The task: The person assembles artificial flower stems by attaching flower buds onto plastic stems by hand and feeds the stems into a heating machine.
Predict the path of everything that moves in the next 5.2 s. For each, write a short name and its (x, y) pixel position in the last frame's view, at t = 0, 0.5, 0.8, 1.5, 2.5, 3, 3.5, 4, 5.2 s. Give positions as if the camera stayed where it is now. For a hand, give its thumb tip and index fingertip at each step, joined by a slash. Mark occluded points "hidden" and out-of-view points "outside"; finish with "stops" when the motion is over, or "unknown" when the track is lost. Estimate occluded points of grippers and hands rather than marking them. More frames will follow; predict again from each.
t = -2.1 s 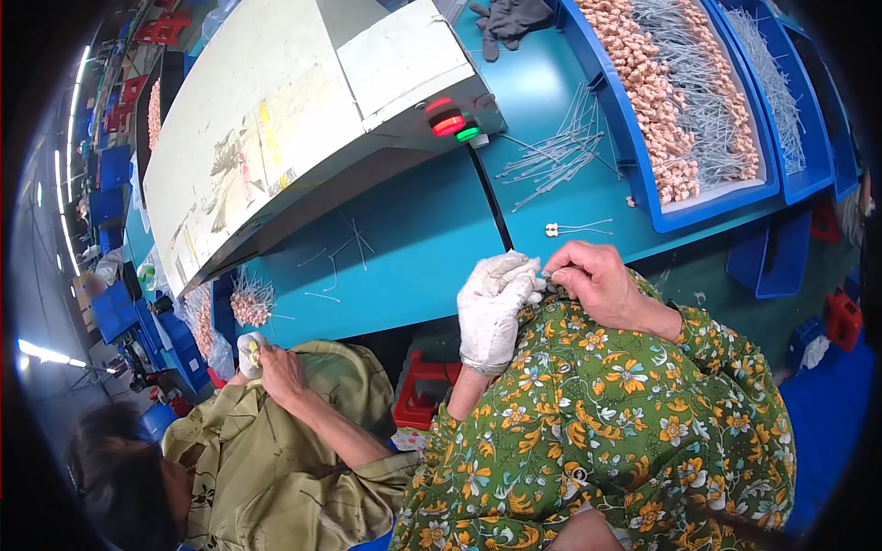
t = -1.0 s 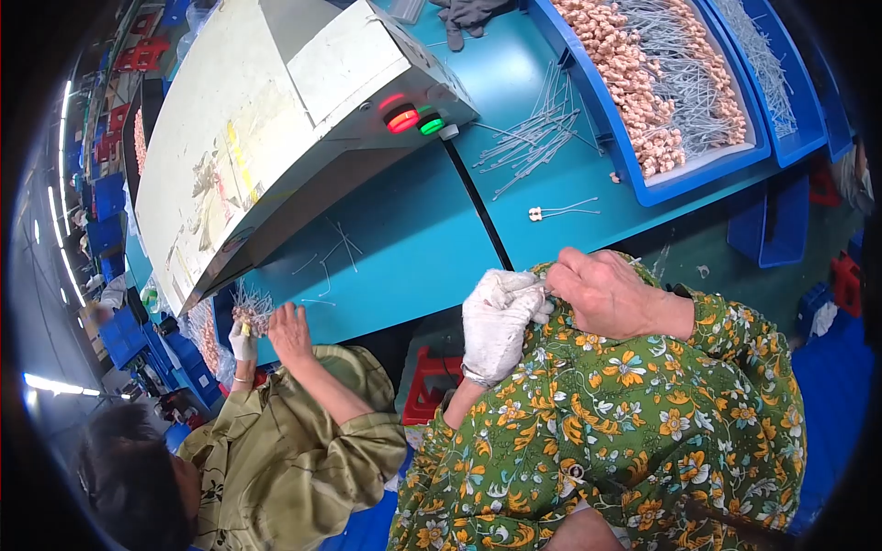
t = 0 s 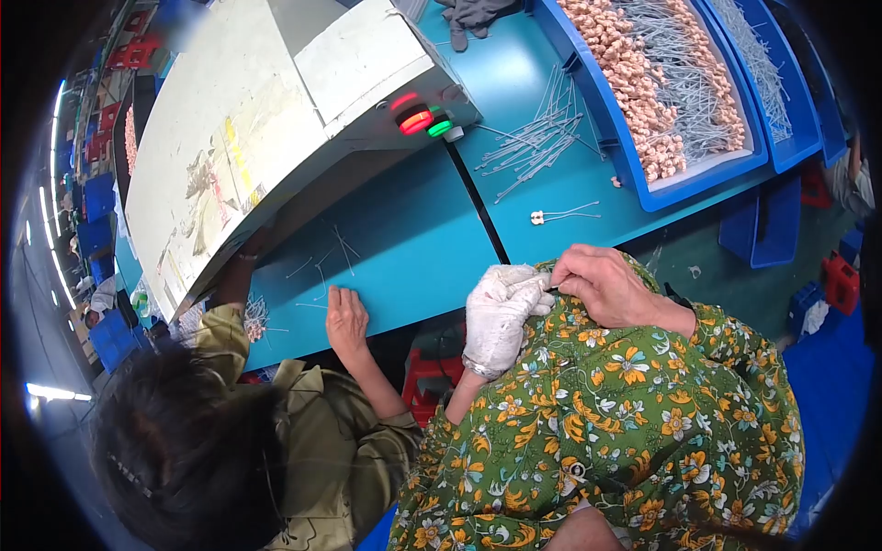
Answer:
grey stem with peach bud: (550, 285) (551, 282) (550, 287) (552, 291) (550, 287) (556, 297) (555, 249) (562, 222) (562, 222)
small peach flower bud: (616, 182) (616, 182) (616, 182) (616, 182) (616, 182) (616, 182) (616, 182) hidden (531, 202)
left hand: (537, 282)/(530, 273) (538, 286)/(533, 280) (538, 290)/(533, 287) (541, 295)/(538, 293) (542, 294)/(538, 291) (545, 301)/(539, 299) (536, 251)/(537, 248) (524, 230)/(527, 217) (552, 199)/(546, 196)
right hand: (566, 283)/(565, 281) (561, 286)/(566, 283) (560, 287)/(567, 284) (568, 295)/(567, 291) (560, 295)/(569, 293) (562, 299)/(569, 299) (605, 219)/(601, 198) (620, 197)/(607, 177) (592, 177)/(583, 157)

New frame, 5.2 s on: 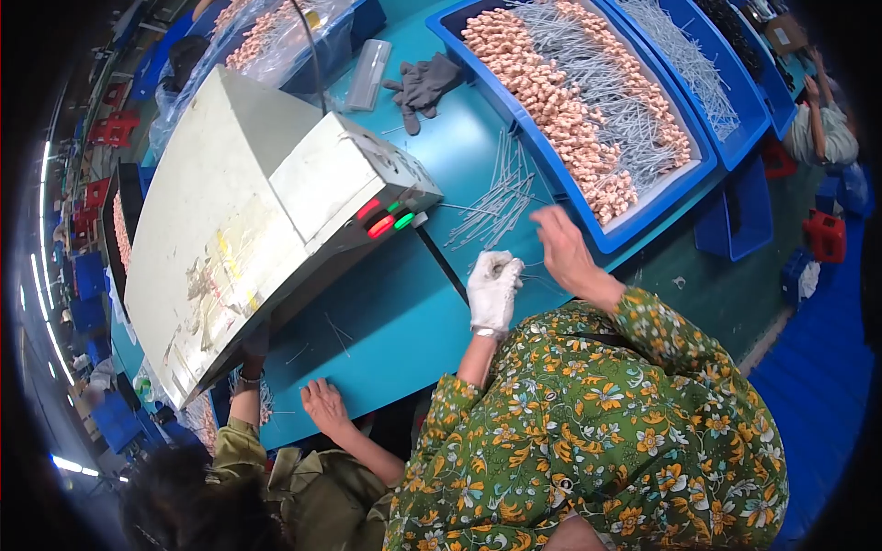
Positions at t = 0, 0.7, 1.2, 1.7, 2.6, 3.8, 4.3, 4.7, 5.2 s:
small peach flower bud: (498, 269) (489, 287) (483, 310) (462, 334) (482, 349) (508, 350) (505, 349) (495, 353) (499, 362)
thin grey plastic stem: hidden (517, 238) (489, 285) (486, 313) (503, 339) (518, 345) (516, 346) (511, 346) (511, 359)
left hand: (517, 260)/(511, 258) (489, 281)/(488, 277) (491, 301)/(489, 297) (463, 327)/(459, 316) (484, 345)/(473, 339) (519, 349)/(514, 341) (507, 350)/(506, 345) (494, 355)/(495, 336) (499, 364)/(484, 346)
right hand: (548, 233)/(537, 218) (519, 247)/(526, 246) (501, 296)/(503, 297) (503, 312)/(497, 310) (534, 330)/(526, 333) (541, 345)/(540, 342) (523, 347)/(531, 343) (522, 345)/(528, 344) (525, 359)/(527, 356)

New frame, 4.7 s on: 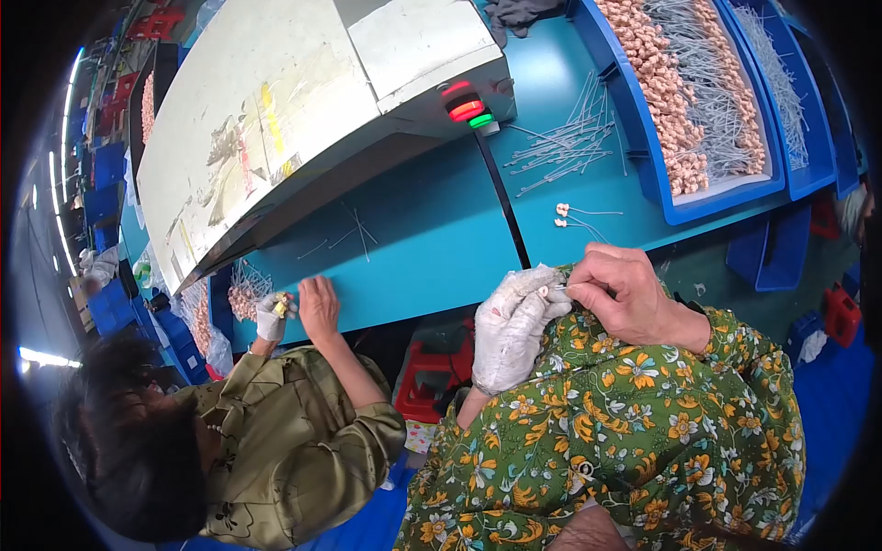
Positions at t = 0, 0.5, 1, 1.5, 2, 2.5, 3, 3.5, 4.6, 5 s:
pair of grey stems with peach buds: (582, 218) (582, 218) (582, 218) (582, 218) (582, 218) (582, 218) (582, 218) (571, 211) (762, 135) hidden
grey stem with peach bud: (582, 225) (582, 225) (582, 225) (582, 225) (582, 225) (582, 225) (582, 225) (573, 217) (763, 135) hidden
small peach flower bud: (546, 291) (547, 301) (563, 326) (557, 310) (561, 225) (572, 229) (572, 229) (568, 234) (774, 123) hidden
thin grey plastic stem: (562, 288) (560, 303) (570, 328) (567, 311) (577, 227) (584, 223) (584, 223) (580, 229) (756, 142) hidden
left hand: (542, 292)/(546, 272) (544, 305)/(531, 280) (560, 327)/(552, 324) (551, 309)/(545, 304) (562, 232)/(558, 225) (552, 237)/(546, 228) (467, 202)/(460, 194) (330, 145)/(325, 146) (410, 188)/(407, 180) (491, 225)/(492, 215)
right hand: (577, 289)/(583, 291) (577, 306)/(581, 303) (590, 327)/(591, 330) (577, 311)/(585, 308) (584, 231)/(583, 210) (604, 222)/(590, 215) (600, 213)/(588, 206) (590, 221)/(579, 211) (760, 132)/(757, 128) (761, 140)/(758, 133)

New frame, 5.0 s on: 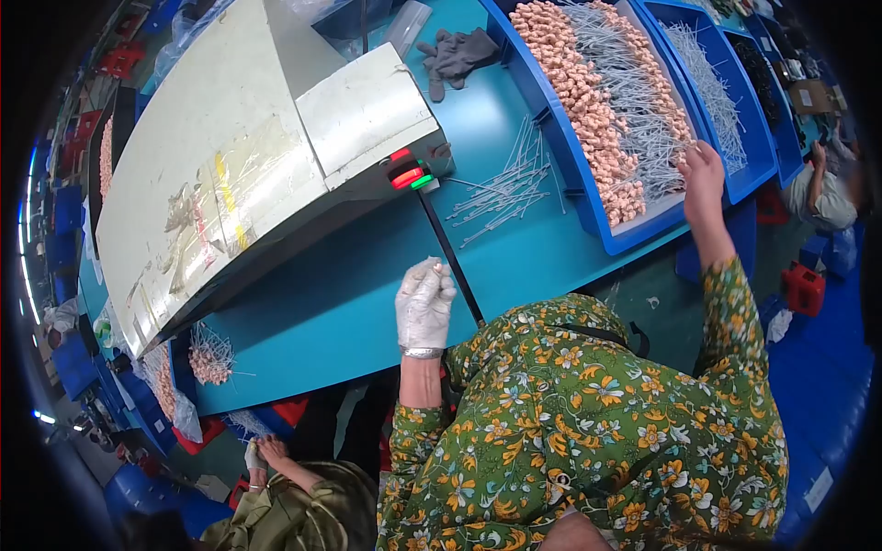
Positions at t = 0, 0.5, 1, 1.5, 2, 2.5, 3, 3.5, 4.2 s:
small peach flower bud: (440, 269) (478, 273) (492, 275) (509, 295) (503, 297) (493, 297) (502, 343) (500, 393) (490, 416)
thin grey plastic stem: (557, 187) (557, 187) (564, 207) (571, 226) (549, 237) (512, 287) (512, 338) (504, 397) (484, 422)
left hand: (435, 269)/(436, 259) (474, 280)/(472, 271) (495, 280)/(483, 260) (507, 295)/(509, 284) (506, 299)/(503, 285) (491, 299)/(481, 291) (497, 348)/(481, 345) (496, 396)/(488, 396) (495, 421)/(489, 419)
right hand: (690, 145)/(687, 140) (573, 242)/(568, 214) (579, 207)/(578, 192) (573, 224)/(573, 211) (550, 232)/(552, 232) (532, 284)/(520, 283) (531, 326)/(517, 331) (515, 389)/(513, 389) (497, 415)/(500, 419)

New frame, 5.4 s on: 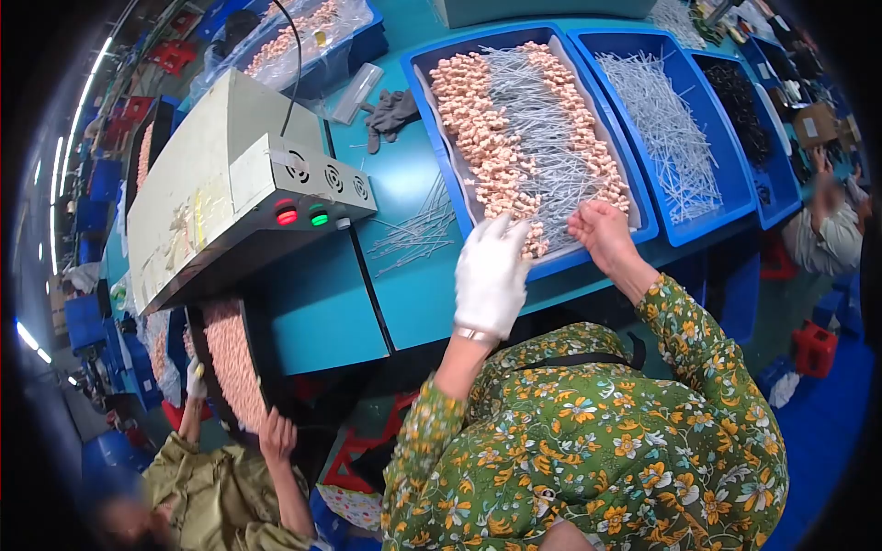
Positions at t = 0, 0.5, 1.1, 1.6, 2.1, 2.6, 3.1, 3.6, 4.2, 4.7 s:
pile of loose grey plastic stems: (418, 233) (418, 233) (420, 221) (434, 219) (430, 219) (431, 191) (432, 193) (410, 204) (683, 78) hidden
left hand: (527, 261)/(526, 226) (531, 245)/(524, 213) (437, 278)/(414, 240) (406, 250)/(401, 246) (402, 259)/(398, 255) (398, 206)/(400, 200) (428, 200)/(426, 200) (405, 200)/(402, 207) (702, 80)/(694, 80) (547, 192)/(554, 164)
right hand: (581, 207)/(577, 208) (580, 223)/(572, 221) (473, 331)/(468, 323) (413, 266)/(416, 237) (430, 240)/(436, 213) (444, 218)/(452, 195) (420, 203)/(421, 190) (401, 201)/(392, 202) (724, 86)/(710, 71) (707, 110)/(708, 98)

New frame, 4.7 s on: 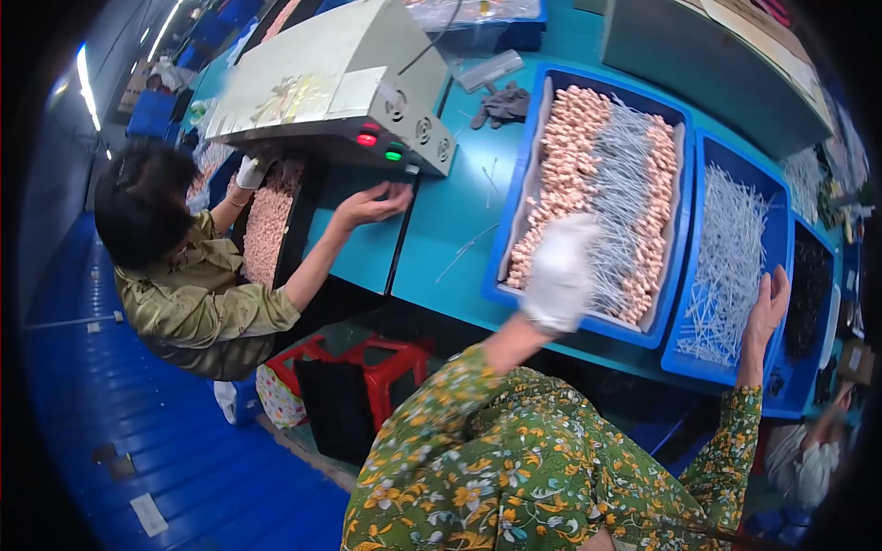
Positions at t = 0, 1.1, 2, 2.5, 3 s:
thin grey plastic stem: (464, 251) (443, 216) (431, 247) (460, 251) (445, 224)
thin grey plastic stem: (491, 180) (465, 169) (449, 177) (437, 183) hidden
left hand: (578, 249)/(596, 232) (441, 230)/(442, 224) (420, 258)/(420, 260) (444, 266)/(441, 265) (443, 245)/(438, 248)
right hand: (769, 275)/(778, 266) (485, 190)/(495, 172) (482, 143)/(486, 142) (452, 183)/(461, 196) (702, 272)/(705, 273)

